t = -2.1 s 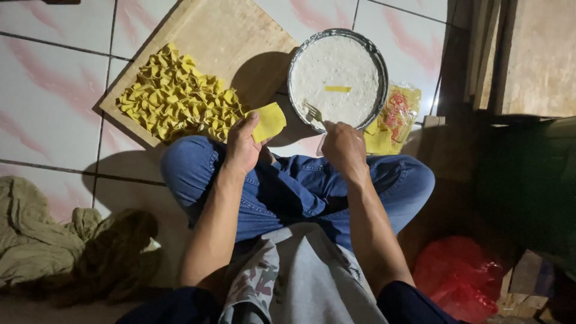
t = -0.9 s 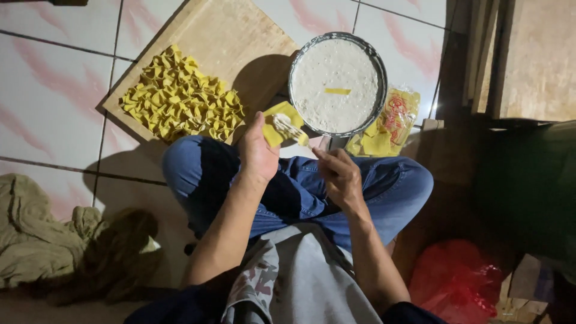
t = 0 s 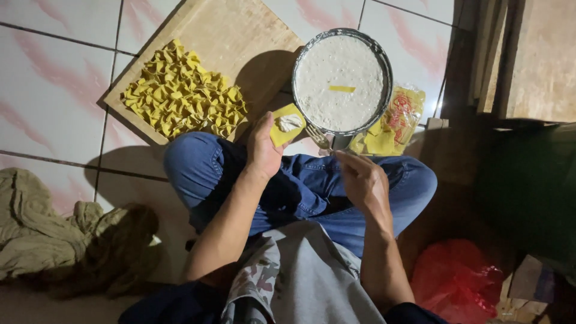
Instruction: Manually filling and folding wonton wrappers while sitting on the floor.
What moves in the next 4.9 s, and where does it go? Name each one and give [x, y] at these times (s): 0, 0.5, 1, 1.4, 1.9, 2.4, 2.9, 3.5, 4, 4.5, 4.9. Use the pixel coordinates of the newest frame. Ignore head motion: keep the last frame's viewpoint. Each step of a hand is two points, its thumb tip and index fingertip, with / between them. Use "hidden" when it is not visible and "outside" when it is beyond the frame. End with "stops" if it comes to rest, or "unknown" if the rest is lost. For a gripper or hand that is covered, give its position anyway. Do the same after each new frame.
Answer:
metal fork: [328, 147] [308, 152] [311, 152] [331, 154] [334, 147] [331, 151] [332, 153] [327, 135] [301, 153] [314, 161] [363, 149]
yellow wonton wrapper: [287, 124] [291, 125] [291, 127] [291, 132] [297, 146] [301, 156] [305, 165] [290, 129] [292, 126] [285, 125] [301, 136]
left hand: [269, 109]/[272, 121] [275, 111]/[278, 126] [273, 109]/[277, 124] [279, 113]/[276, 124] [300, 127]/[290, 129] [308, 131]/[310, 142] [308, 152]/[305, 149] [282, 114]/[281, 131] [280, 117]/[271, 118] [267, 113]/[276, 113] [282, 126]/[269, 117]
right hand: [346, 161]/[335, 151] [326, 163]/[317, 154] [329, 164]/[320, 157] [355, 170]/[347, 165] [358, 156]/[350, 153] [352, 152]/[347, 155] [350, 147]/[351, 154] [343, 160]/[330, 143] [319, 173]/[306, 159] [333, 179]/[323, 168] [335, 167]/[341, 156]

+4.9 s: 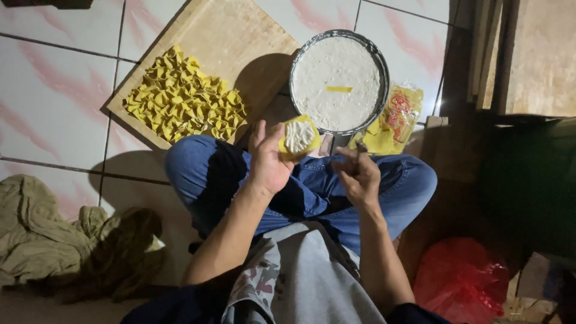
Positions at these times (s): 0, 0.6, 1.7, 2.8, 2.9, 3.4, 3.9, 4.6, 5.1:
metal fork: [361, 148] hidden hidden [356, 136] [364, 140] [368, 145] [411, 130] [394, 112] [418, 115]
yellow wonton wrapper: [299, 137] [317, 159] [326, 167] [274, 115] [259, 91] [249, 96] hidden hidden hidden
left hand: [280, 127]/[267, 119] [301, 154]/[320, 136] [327, 164]/[326, 162] [273, 122]/[274, 109] [255, 95]/[256, 88] [249, 94]/[251, 92] [251, 94]/[246, 86] [258, 91]/[258, 85] [306, 115]/[304, 110]
right hand: [333, 166]/[339, 156] [333, 162]/[339, 151] [326, 171]/[335, 162] [344, 164]/[351, 141] [353, 166]/[359, 147] [356, 167]/[358, 152] [396, 149]/[398, 139] [384, 132]/[392, 129] [389, 136]/[392, 135]

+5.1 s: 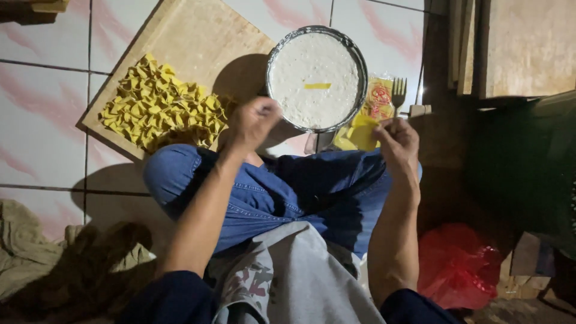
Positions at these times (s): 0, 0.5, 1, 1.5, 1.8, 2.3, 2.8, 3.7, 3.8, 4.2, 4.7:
metal fork: [397, 103] [306, 125] [321, 127] [314, 125] [312, 121] [303, 122] [290, 130] [298, 131] [298, 131] [284, 142] [295, 145]
yellow wonton wrapper: [364, 132] [298, 146] [253, 117] [253, 122] [254, 121] [252, 120] [272, 118] [271, 126] stops
left hand: [285, 112]/[284, 107] [291, 124]/[305, 127] [243, 106]/[247, 109] [245, 105]/[250, 107] [245, 107]/[248, 110] [238, 105]/[245, 107] [251, 102]/[265, 103] [252, 111]/[257, 121] [251, 112]/[254, 122] [259, 108]/[262, 126] [250, 104]/[257, 118]
right hand: [370, 127]/[373, 126] [304, 143]/[304, 135] [335, 143]/[325, 139] [334, 145]/[319, 128] [329, 137]/[315, 129] [323, 137]/[311, 124] [303, 148]/[298, 135] [319, 147]/[307, 137] [318, 148]/[308, 137] [298, 157]/[289, 146] [315, 159]/[303, 149]

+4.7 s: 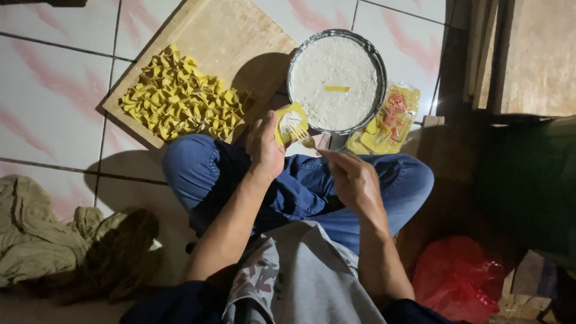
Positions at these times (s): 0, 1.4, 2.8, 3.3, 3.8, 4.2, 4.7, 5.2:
metal fork: [312, 147] [309, 139] [327, 149] [303, 150] [349, 161] [350, 144] [390, 147] [393, 153]
yellow wonton wrapper: [291, 124] [281, 121] [283, 130] [286, 124] [289, 129] [310, 147] [322, 150] [328, 157]
left hand: [274, 103]/[278, 117] [266, 107]/[270, 107] [268, 112]/[271, 124] [269, 112]/[271, 116] [270, 114]/[273, 118] [303, 126]/[298, 123] [307, 171]/[316, 139] [316, 166]/[313, 155]
right hand: [331, 162]/[320, 151] [325, 154]/[316, 146] [352, 159]/[340, 152] [322, 164]/[314, 156] [339, 168]/[343, 165] [326, 156]/[328, 151] [345, 158]/[353, 151] [341, 165]/[350, 156]

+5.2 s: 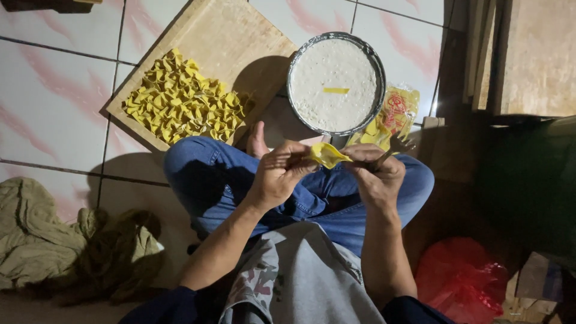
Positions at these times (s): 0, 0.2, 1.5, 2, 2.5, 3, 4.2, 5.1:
metal fork: [392, 151] [390, 152] [348, 135] [356, 128] [390, 138] [398, 142] [377, 111] [357, 133]
yellow wonton wrapper: [328, 155] [330, 158] [325, 165] [282, 110] [233, 86] [233, 89] hidden hidden
yellow wonton wrapper: hidden hidden hidden hidden hidden hidden [377, 135] [319, 146]
left hand: [316, 163]/[313, 153] [323, 164]/[319, 155] [321, 165]/[332, 154] [275, 113]/[279, 107] [224, 82]/[230, 81] [228, 88]/[233, 88] [260, 93]/[262, 88] [322, 134]/[331, 140]
right hand: [342, 163]/[350, 155] [341, 165]/[347, 157] [316, 163]/[326, 151] [341, 154]/[350, 140] [378, 158]/[380, 147] [397, 149]/[393, 136] [382, 118]/[384, 121] [335, 157]/[338, 147]

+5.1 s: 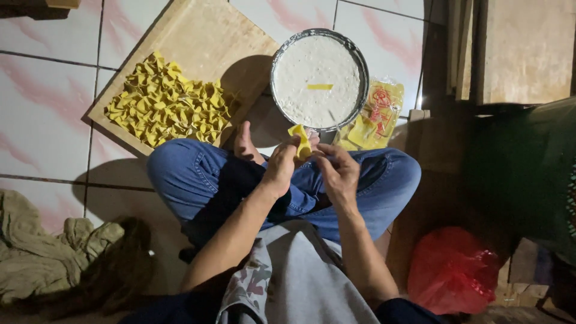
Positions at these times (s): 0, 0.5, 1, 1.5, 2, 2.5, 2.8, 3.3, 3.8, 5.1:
metal fork: [337, 128] [334, 127] [311, 116] [302, 108] [303, 112] [298, 122] [288, 126] [312, 139] [299, 130] [303, 146]
yellow wonton wrapper: [301, 142] [300, 160] [260, 129] [255, 126] [253, 125] [253, 122] [267, 121] [260, 115] [271, 127] [274, 126]
left hand: [303, 130]/[313, 137] [291, 152]/[292, 161] [265, 123]/[266, 126] [257, 113]/[255, 119] [249, 113]/[251, 114] [237, 111]/[244, 113] [249, 108]/[259, 110] [243, 101]/[249, 103] [266, 114]/[261, 125] [261, 112]/[258, 118]
right hand: [317, 153]/[319, 143] [316, 150]/[320, 146] [319, 125]/[310, 114] [321, 126]/[308, 114] [319, 129]/[309, 120] [313, 134]/[304, 123] [304, 149]/[298, 134] [324, 151]/[316, 142] [322, 145]/[311, 139] [322, 160]/[312, 151]

